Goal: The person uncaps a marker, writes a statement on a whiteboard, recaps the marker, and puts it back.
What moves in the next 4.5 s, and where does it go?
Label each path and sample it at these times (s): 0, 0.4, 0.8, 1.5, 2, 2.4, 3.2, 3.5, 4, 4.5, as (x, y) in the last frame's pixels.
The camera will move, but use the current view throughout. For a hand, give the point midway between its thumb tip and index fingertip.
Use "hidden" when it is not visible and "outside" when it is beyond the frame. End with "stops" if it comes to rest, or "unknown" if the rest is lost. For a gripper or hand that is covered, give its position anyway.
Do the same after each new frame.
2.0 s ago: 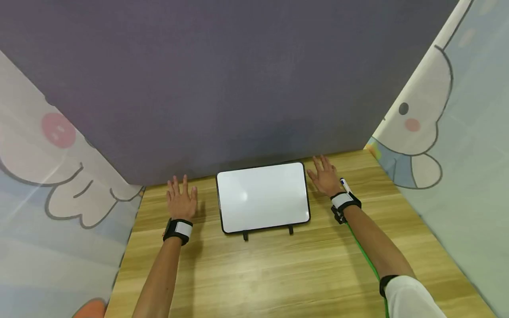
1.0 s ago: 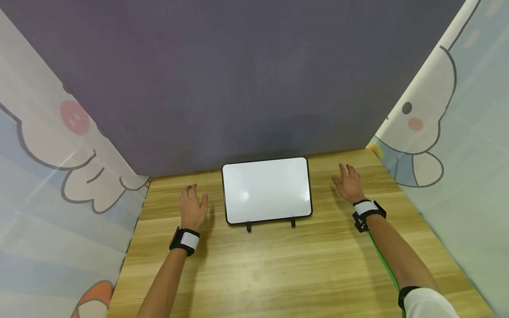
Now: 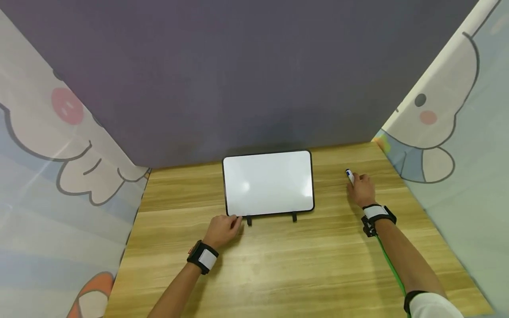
white marker with blue end: (352, 178) (352, 178) (353, 178) (352, 181) (351, 183) (349, 187) (347, 196) (345, 201) (343, 209) (341, 213)
left hand: (234, 228) (247, 232) (247, 230) stops
right hand: (357, 180) (358, 181) (359, 182) (360, 184) (359, 187) (358, 191) (358, 200) (356, 205) (353, 212) (350, 216)

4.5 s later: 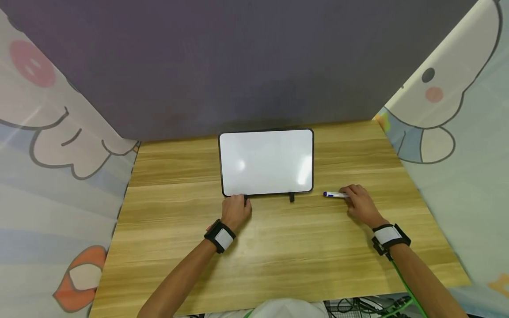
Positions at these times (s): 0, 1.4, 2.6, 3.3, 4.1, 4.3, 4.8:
white marker with blue end: (338, 194) (320, 209) (312, 214) (291, 216) (284, 219) stops
left hand: (243, 207) (249, 210) (256, 214) (262, 217) (274, 224) stops
right hand: (347, 197) (329, 210) (323, 217) (300, 217) (289, 220) stops

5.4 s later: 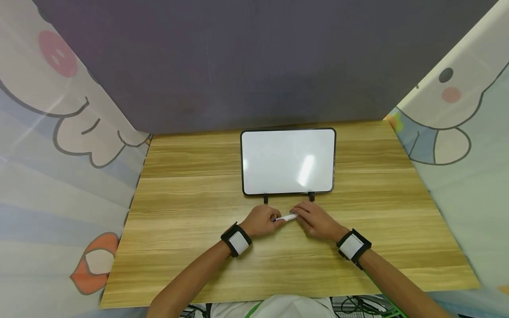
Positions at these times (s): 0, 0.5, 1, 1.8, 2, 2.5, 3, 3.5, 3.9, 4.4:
white marker with blue end: (290, 216) (291, 212) (290, 213) (291, 208) (291, 208) (294, 207) (300, 213) (299, 217) (294, 216) (293, 216)
blue marker cap: hidden (306, 208) (310, 207) (310, 197) (309, 197) (308, 192) (302, 189) (287, 202) (282, 213) (280, 214)
left hand: (285, 225) (281, 223) (278, 223) (281, 219) (281, 220) (282, 222) (278, 216) (276, 212) (280, 215) (280, 217)
right hand: (295, 219) (300, 213) (305, 208) (299, 208) (294, 209) (295, 206) (297, 204) (290, 212) (284, 220) (282, 220)

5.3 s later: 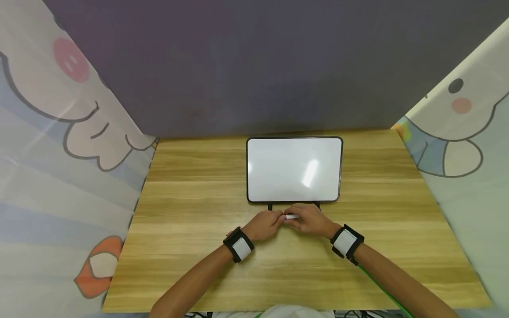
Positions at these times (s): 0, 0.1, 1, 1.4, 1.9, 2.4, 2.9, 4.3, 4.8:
left hand: (284, 224) (284, 224) (282, 222) (280, 222) (279, 222) (275, 217) (272, 217) (260, 226) (275, 219)

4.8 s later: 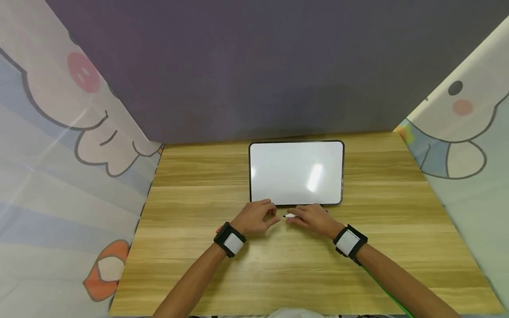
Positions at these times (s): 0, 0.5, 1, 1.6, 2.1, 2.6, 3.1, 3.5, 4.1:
white marker with blue end: (291, 216) (290, 215) (292, 216) (292, 207) (293, 199) (296, 200) (297, 200) (295, 197) (287, 175)
left hand: (277, 221) (288, 222) (289, 223) (284, 214) (280, 209) (283, 208) (284, 209) (280, 204) (250, 173)
right hand: (289, 221) (285, 219) (284, 220) (287, 212) (296, 190) (284, 204) (282, 206) (281, 202) (269, 172)

